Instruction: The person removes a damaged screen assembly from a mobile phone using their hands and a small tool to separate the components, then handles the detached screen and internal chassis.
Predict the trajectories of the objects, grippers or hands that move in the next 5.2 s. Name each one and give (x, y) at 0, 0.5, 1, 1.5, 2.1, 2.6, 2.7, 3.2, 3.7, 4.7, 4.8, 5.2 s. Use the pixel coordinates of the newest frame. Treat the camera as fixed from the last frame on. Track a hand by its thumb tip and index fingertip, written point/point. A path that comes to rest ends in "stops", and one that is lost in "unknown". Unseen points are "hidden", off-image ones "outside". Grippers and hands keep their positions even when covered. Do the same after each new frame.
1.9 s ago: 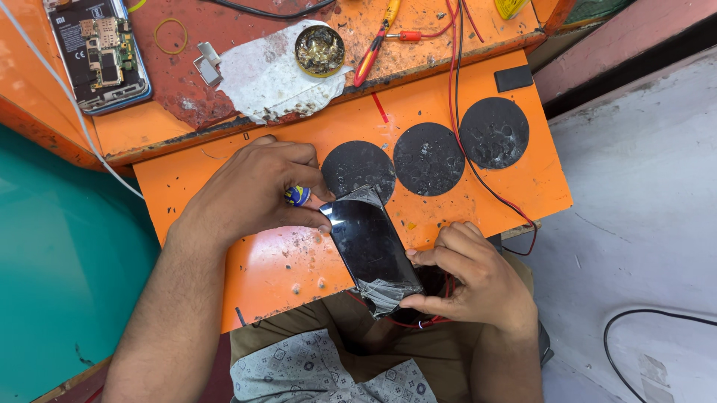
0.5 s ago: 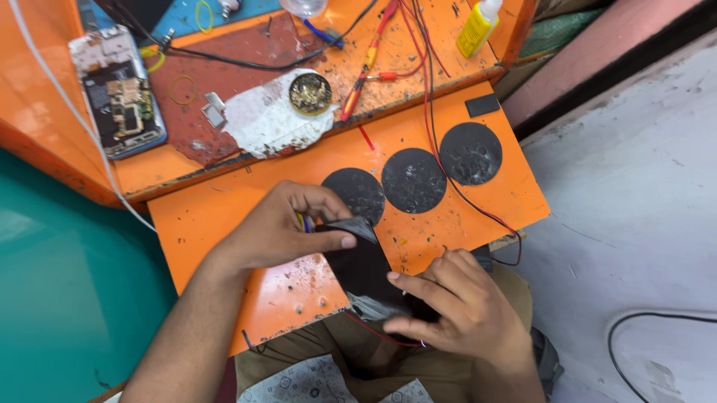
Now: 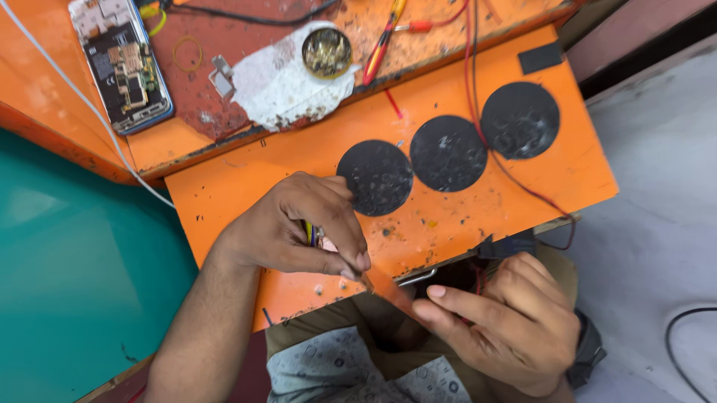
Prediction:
phone screen panel with cracked black front and copper back: (387, 287) (403, 269) (406, 253) (404, 258) (404, 261) (400, 259) (401, 258) (397, 255) (365, 250) (359, 238) (359, 238) (360, 245)
small blue and yellow wire spool: (313, 234) hidden hidden hidden hidden hidden hidden hidden (300, 215) (313, 198) (312, 198) (314, 208)
thin cutting wire: hidden (399, 345) (398, 340) (400, 333) (406, 326) (409, 323) (410, 321) (422, 313) hidden hidden hidden hidden
left hand: (349, 274)/(351, 259) (338, 312)/(340, 321) (347, 302)/(347, 307) (346, 302)/(340, 303) (343, 305)/(340, 307) (341, 306)/(337, 306) (343, 305)/(339, 305) (342, 298)/(339, 300) (364, 227)/(367, 207) (367, 199)/(367, 186) (368, 202)/(369, 186) (371, 212)/(376, 190)
right hand: (416, 300)/(444, 285) (409, 372)/(423, 351) (402, 372)/(414, 355) (415, 349)/(433, 340) (427, 328)/(452, 344) (436, 328)/(472, 351) (437, 324)/(474, 350) (449, 320)/(485, 342) (418, 256)/(421, 242) (438, 234)/(423, 222) (418, 231)/(412, 213) (412, 235)/(417, 221)

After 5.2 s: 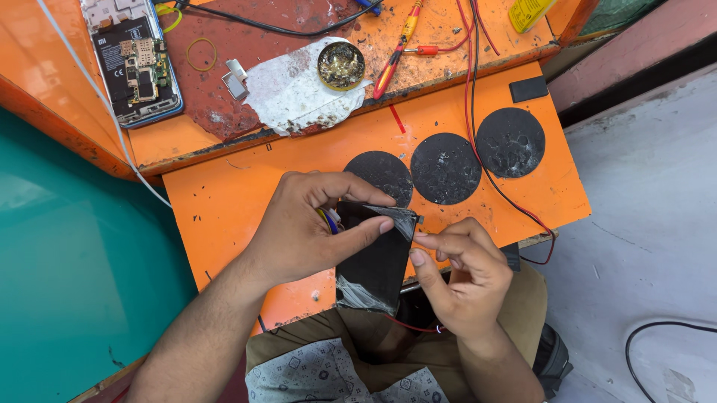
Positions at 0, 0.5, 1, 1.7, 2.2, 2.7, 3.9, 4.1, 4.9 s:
phone screen panel with cracked black front and copper back: (373, 257) (376, 259) (375, 257) (420, 259) (424, 281) (429, 277) (443, 275) (444, 275) (445, 286)
small blue and yellow wire spool: (329, 221) (330, 219) (332, 213) (321, 225) (328, 232) (326, 233) (327, 235) (329, 235) (328, 245)
left hand: (385, 226)/(389, 205) (385, 226)/(388, 211) (386, 223)/(386, 208) (381, 245)/(382, 216) (386, 260)/(388, 237) (382, 248)/(385, 242) (380, 249)/(385, 243) (379, 250)/(387, 244) (384, 256)/(392, 246)
right hand: (418, 250)/(423, 236) (419, 251)/(422, 242) (417, 255)/(420, 246) (450, 243)/(438, 248) (423, 271)/(412, 259) (427, 265)/(421, 266) (449, 260)/(440, 256) (450, 257)/(441, 253) (455, 267)/(444, 264)

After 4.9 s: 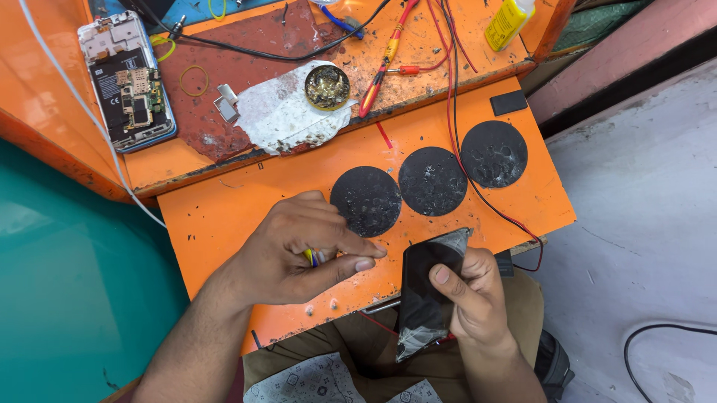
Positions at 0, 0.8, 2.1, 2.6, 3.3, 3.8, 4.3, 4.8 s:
phone screen panel with cracked black front and copper back: (430, 292) (428, 294) (393, 284) (367, 259) (361, 246) (356, 243) (350, 239) (344, 235)
small blue and yellow wire spool: (311, 257) (313, 272) (335, 261) (309, 227) (314, 223) (305, 221) (300, 216) (290, 214)
left hand: (367, 266)/(374, 255) (366, 284)/(376, 271) (384, 291)/(377, 262) (359, 221)/(333, 241) (359, 203)/(340, 225) (353, 199)/(342, 219) (343, 194)/(339, 211) (332, 186)/(328, 205)
right hand: (439, 273)/(428, 271) (439, 275)/(434, 278) (395, 267)/(389, 265) (421, 251)/(417, 242) (413, 251)/(405, 244) (405, 258)/(397, 251) (394, 266)/(386, 258) (387, 274)/(380, 265)

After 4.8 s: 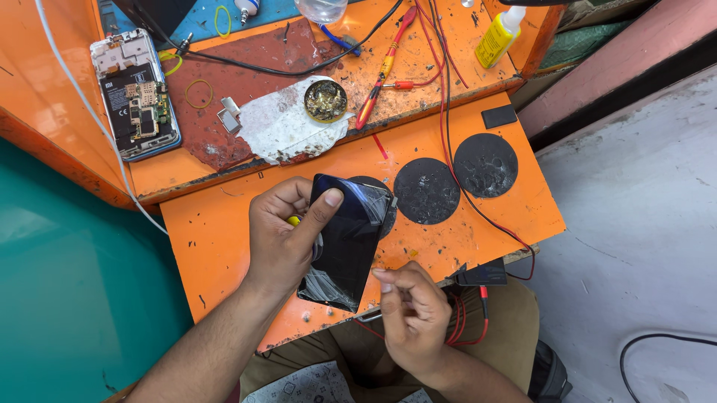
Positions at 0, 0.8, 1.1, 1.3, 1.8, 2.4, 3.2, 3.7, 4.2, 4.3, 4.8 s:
phone screen panel with cracked black front and copper back: (345, 243) (347, 247) (348, 248) (345, 245) (346, 247) (369, 259) (406, 274) (419, 270) (422, 311) (426, 304) (433, 302)
small blue and yellow wire spool: (294, 222) (299, 225) (297, 224) (294, 223) (304, 224) (337, 274) hidden hidden hidden hidden hidden
left hand: (334, 196)/(330, 214) (344, 206)/(340, 218) (341, 206)/(339, 218) (337, 204)/(335, 216) (348, 211)/(332, 228) (365, 220)/(364, 227) (356, 243)/(353, 230) (349, 247)/(354, 236) (372, 323)/(375, 308) stops
right hand: (386, 283)/(379, 273) (396, 291)/(397, 283) (383, 291)/(384, 283) (388, 289)/(389, 280) (468, 254)/(474, 247) (399, 275)/(417, 240) (413, 262)/(401, 246) (431, 257)/(422, 245) (420, 326)/(421, 321) (422, 323)/(423, 319) (427, 329)/(422, 323)

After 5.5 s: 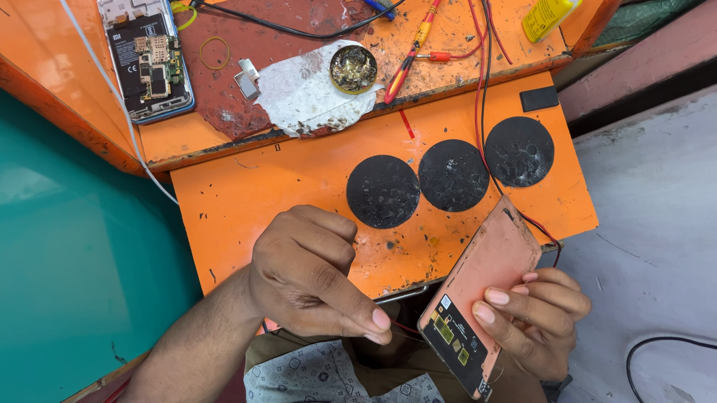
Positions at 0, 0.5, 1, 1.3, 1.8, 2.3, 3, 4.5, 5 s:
phone screen panel with cracked black front and copper back: (479, 297) (490, 311) (476, 312) (479, 313) (476, 317) (471, 317) (459, 320) (455, 315) (445, 316)
thin cutting wire: (404, 332) (410, 313) (404, 312) (406, 311) (402, 310) (401, 310) (395, 308) hidden hidden
left hand: (380, 345)/(378, 320) (375, 291)/(372, 272) (373, 278)/(364, 261) (372, 280)/(366, 262) (375, 279)/(368, 261) (380, 275)/(375, 261) (382, 274)/(380, 260) (388, 366)/(405, 371) (388, 308)/(394, 316)
right hand: (467, 321)/(473, 312) (480, 331)/(484, 325) (467, 332)/(468, 326) (474, 341)/(474, 325) (470, 336)/(470, 333) (467, 353)/(466, 337) (450, 360)/(453, 338) (472, 319)/(458, 308) (465, 305)/(446, 302)

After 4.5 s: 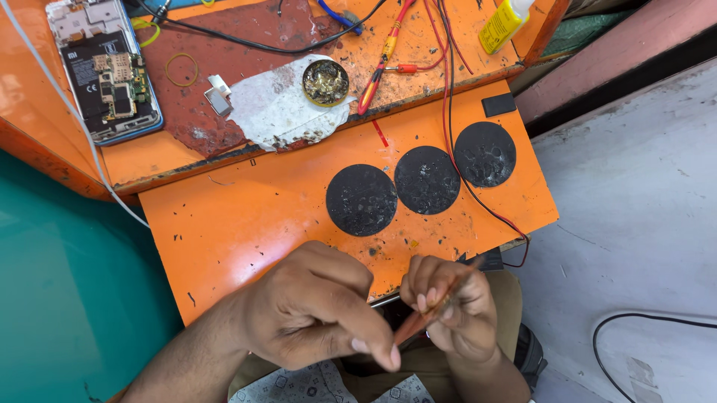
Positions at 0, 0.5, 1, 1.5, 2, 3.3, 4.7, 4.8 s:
phone screen panel with cracked black front and copper back: (431, 308) (421, 310) (423, 315) (416, 327) (413, 333) (412, 334) (414, 324) (417, 322)
small blue and yellow wire spool: hidden (321, 342) (324, 346) (333, 351) hidden hidden hidden hidden
left hand: (371, 362)/(388, 365) (366, 307)/(373, 314) (369, 323)/(375, 328) (381, 340)/(384, 344) (392, 346)/(401, 343) (391, 363)/(394, 363) (388, 364)/(398, 365) (388, 353)/(389, 360)
right hand: (447, 310)/(434, 301) (439, 298)/(422, 297) (435, 307)/(422, 308) (431, 310)/(415, 311) (444, 306)/(405, 333) (437, 307)/(409, 315) (428, 310)/(410, 305) (440, 317)/(415, 308)

